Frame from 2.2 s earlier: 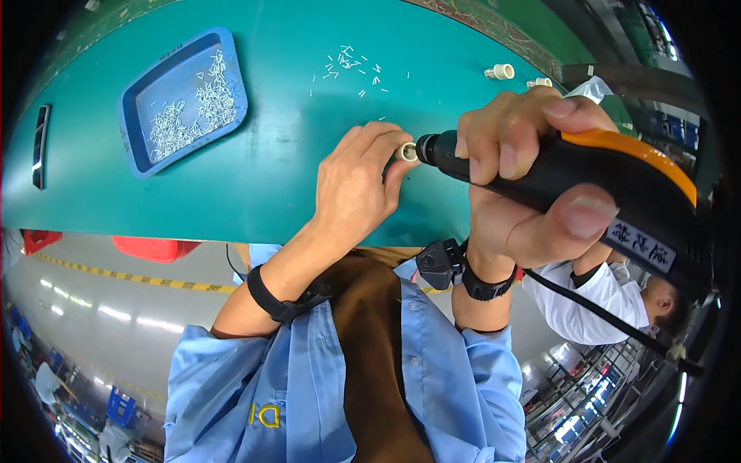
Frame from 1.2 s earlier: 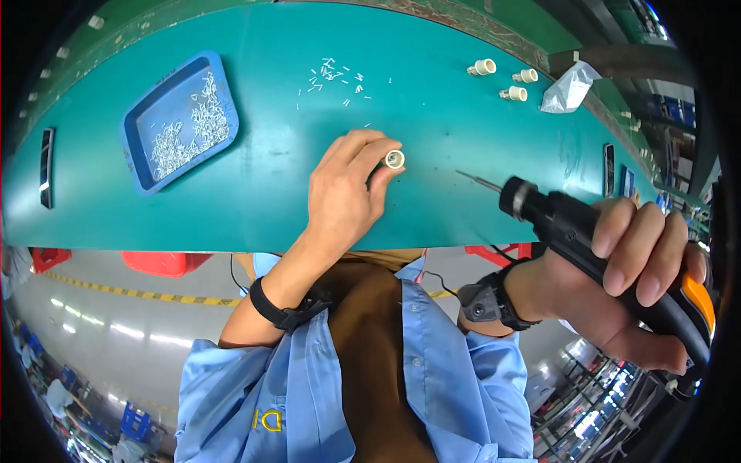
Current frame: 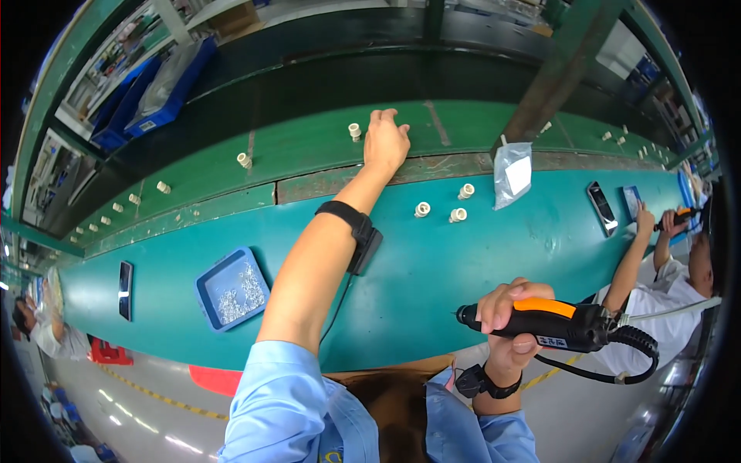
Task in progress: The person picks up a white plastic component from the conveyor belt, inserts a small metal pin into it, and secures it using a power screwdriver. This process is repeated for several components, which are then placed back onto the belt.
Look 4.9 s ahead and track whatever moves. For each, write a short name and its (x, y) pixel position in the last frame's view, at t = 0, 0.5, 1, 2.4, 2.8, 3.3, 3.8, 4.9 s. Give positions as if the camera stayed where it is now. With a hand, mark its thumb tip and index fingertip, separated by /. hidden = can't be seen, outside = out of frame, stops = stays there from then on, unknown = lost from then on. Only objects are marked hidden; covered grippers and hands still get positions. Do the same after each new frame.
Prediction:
black and orange power screwdriver: (544, 323) (532, 332) (508, 328) (427, 237) (444, 295) (435, 325) (432, 325) (406, 293)
white plastic socket component: (244, 161) (244, 161) (264, 152) (377, 301) (377, 301) (377, 301) (383, 297) (384, 296)
left hand: (405, 126)/(399, 120) (294, 156)/(280, 148) (271, 154)/(266, 146) (359, 295)/(343, 266) (367, 293)/(364, 275) (370, 302)/(370, 293) (391, 303)/(380, 287) (389, 302)/(382, 290)
right hand: (530, 344)/(515, 289) (524, 351)/(516, 296) (501, 348)/(491, 289) (425, 226)/(408, 189) (501, 308)/(456, 235) (502, 365)/(447, 292) (483, 363)/(432, 286) (390, 288)/(380, 257)

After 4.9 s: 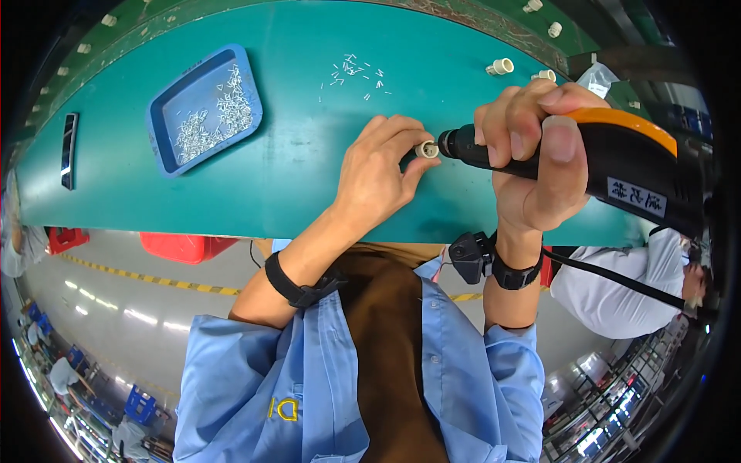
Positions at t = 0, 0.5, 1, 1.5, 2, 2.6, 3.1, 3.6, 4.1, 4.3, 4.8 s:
black and orange power screwdriver: (579, 156) (570, 127) (626, 185) (550, 84) (601, 190) (601, 200) (606, 249) (592, 259) (581, 225) (573, 211) (554, 209)
white plastic socket component: (428, 149) (429, 150) (433, 154) (415, 156) (416, 151) (416, 151) (416, 151) (416, 151) (409, 158) stops
left hand: (427, 160)/(424, 141) (428, 160)/(427, 142) (429, 163)/(429, 145) (416, 165)/(416, 143) (411, 150)/(421, 125) (400, 154)/(413, 138) (418, 164)/(421, 151) (426, 179)/(424, 163) (414, 169)/(406, 148) (412, 168)/(402, 151) (409, 168)/(401, 152)
right hand: (559, 137)/(542, 85) (510, 90)/(508, 58) (689, 224)/(687, 148) (544, 60)/(527, 25) (674, 232)/(680, 150) (665, 252)/(671, 171) (646, 334)/(666, 233) (630, 346)/(655, 236) (604, 280)/(602, 148) (589, 271)/(578, 133) (539, 239)/(529, 144)

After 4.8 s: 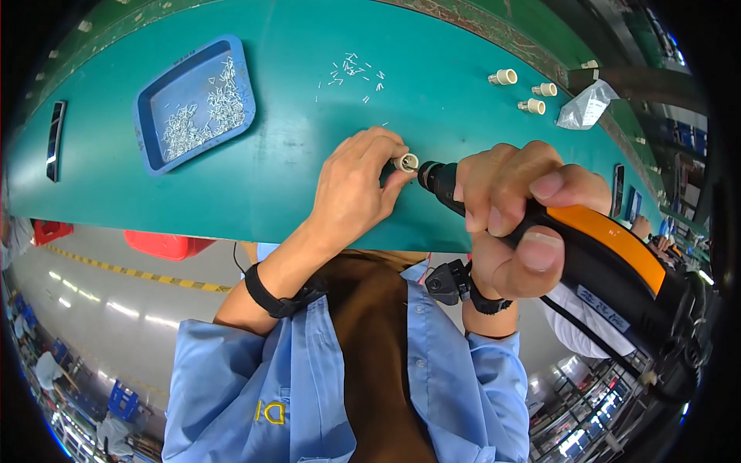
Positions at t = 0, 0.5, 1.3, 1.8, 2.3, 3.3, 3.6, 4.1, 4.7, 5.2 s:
black and orange power screwdriver: (567, 243) (614, 272) (598, 288) (591, 275) (591, 269) (555, 138) (608, 203) (602, 260) (600, 265) (586, 259)
white plastic socket component: (408, 162) (408, 165) (511, 30) outside stops
white plastic socket component: hidden hidden hidden hidden outside (424, 180) (419, 173) stops
left hand: (405, 174)/(399, 158) (404, 168)/(399, 154) outside outside outside (418, 186)/(432, 157) (416, 186)/(420, 141) (412, 173)/(414, 164) (421, 190)/(415, 177) (418, 183)/(417, 160)
right hand: (549, 270)/(550, 175) (624, 324)/(649, 227) (568, 298)/(579, 248) (575, 290)/(577, 236) (574, 282)/(575, 225) (538, 111)/(526, 64) (650, 215)/(649, 146) (650, 315)/(665, 240) (656, 334)/(671, 254) (613, 307)/(624, 214)

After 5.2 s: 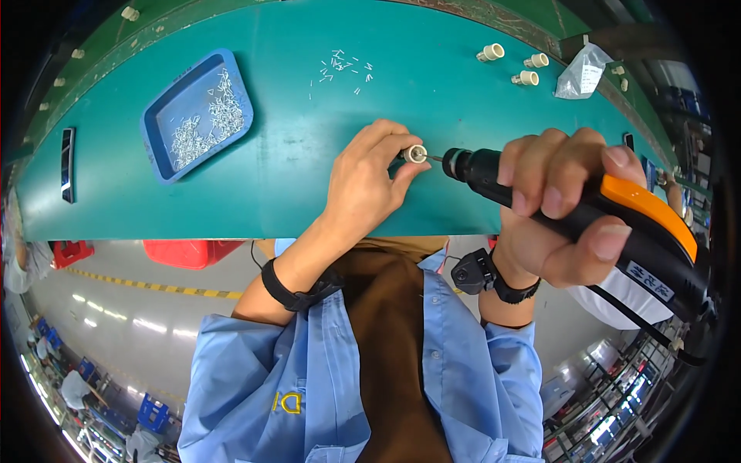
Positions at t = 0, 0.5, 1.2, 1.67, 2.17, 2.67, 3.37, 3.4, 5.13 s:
black and orange power screwdriver: (585, 211) (585, 193) (608, 215) (517, 63) (586, 147) (605, 204) (608, 244) (609, 245) (573, 184)
left hand: (420, 168)/(416, 145) (420, 166)/(413, 147) (424, 163)/(417, 147) (424, 166)/(417, 145) (399, 136)/(400, 108) (413, 146)/(412, 136) (419, 167)/(417, 151) (419, 169)/(418, 152) (415, 168)/(411, 149)
right hand: (624, 263)/(616, 154) (583, 219)/(559, 108) (630, 213)/(616, 129) (485, 37)/outside (630, 150)/(611, 77) (648, 249)/(649, 155) (642, 306)/(663, 197) (643, 307)/(664, 198) (582, 198)/(565, 91)

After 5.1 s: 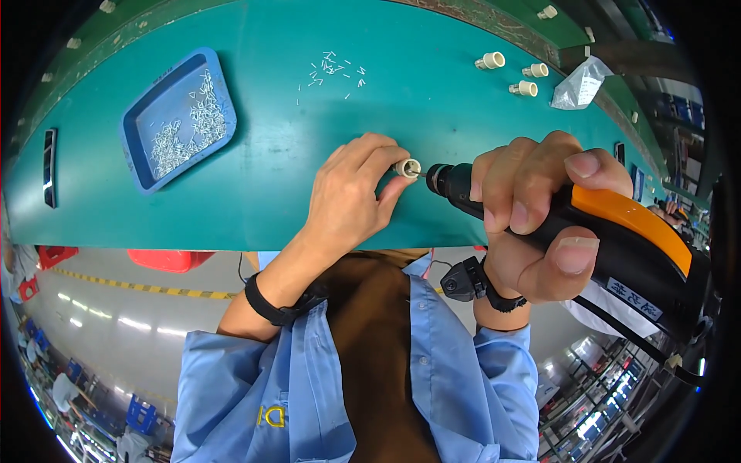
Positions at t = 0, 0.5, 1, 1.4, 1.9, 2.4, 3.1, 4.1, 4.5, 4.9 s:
black and orange power screwdriver: (579, 231) (574, 229) (610, 253) (650, 279) (631, 264) (628, 261) (620, 296) (563, 110) (598, 192) (609, 251)
white plastic socket component: (409, 168) (409, 169) (406, 168) (455, 22) outside stops
white plastic socket component: hidden hidden outside outside outside outside (409, 152) stops
left hand: (405, 179)/(402, 159) (405, 180)/(401, 161) (400, 177)/(400, 158) (434, 46)/(435, 17) outside outside (408, 161)/(419, 142) (352, 136)/(351, 101) (384, 145)/(391, 130) (399, 165)/(403, 152)
right hand: (586, 247)/(583, 130) (559, 243)/(560, 141) (558, 269)/(575, 173) (657, 295)/(663, 240) (628, 270)/(634, 232) (621, 271)/(623, 226) (630, 315)/(646, 250) (581, 106)/(537, 22) (664, 235)/(660, 128) (654, 323)/(678, 219)

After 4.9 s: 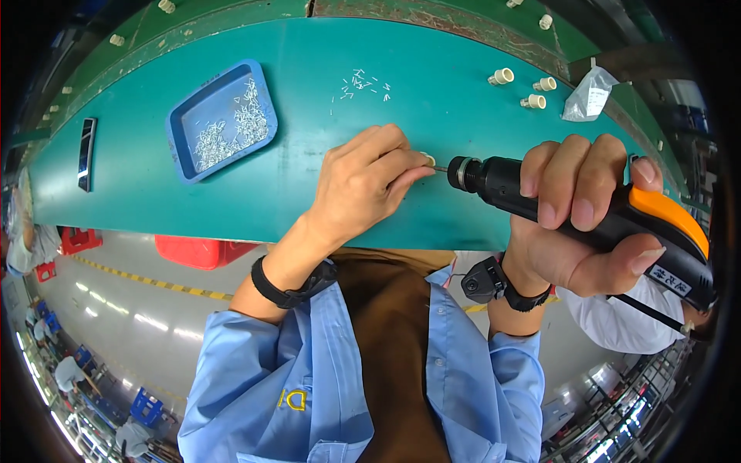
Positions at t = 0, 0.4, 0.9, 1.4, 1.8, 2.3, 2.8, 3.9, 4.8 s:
black and orange power screwdriver: (593, 218) (596, 230) (583, 189) (566, 160) (609, 148) (536, 63) (587, 141) (580, 162) (593, 222)
left hand: (419, 169)/(422, 157) (434, 172)/(426, 154) (426, 172)/(420, 151) (429, 172)/(422, 152) (428, 173)/(426, 153) (431, 181)/(422, 145) (418, 131)/(417, 110) (412, 136)/(417, 126) (424, 170)/(432, 147)
right hand: (651, 288)/(651, 175) (634, 279)/(632, 167) (586, 197)/(553, 102) (490, 137)/(506, 94) (659, 152)/(642, 74) (516, 30)/(503, 1) (628, 151)/(614, 81) (600, 172)/(590, 84) (625, 259)/(620, 152)

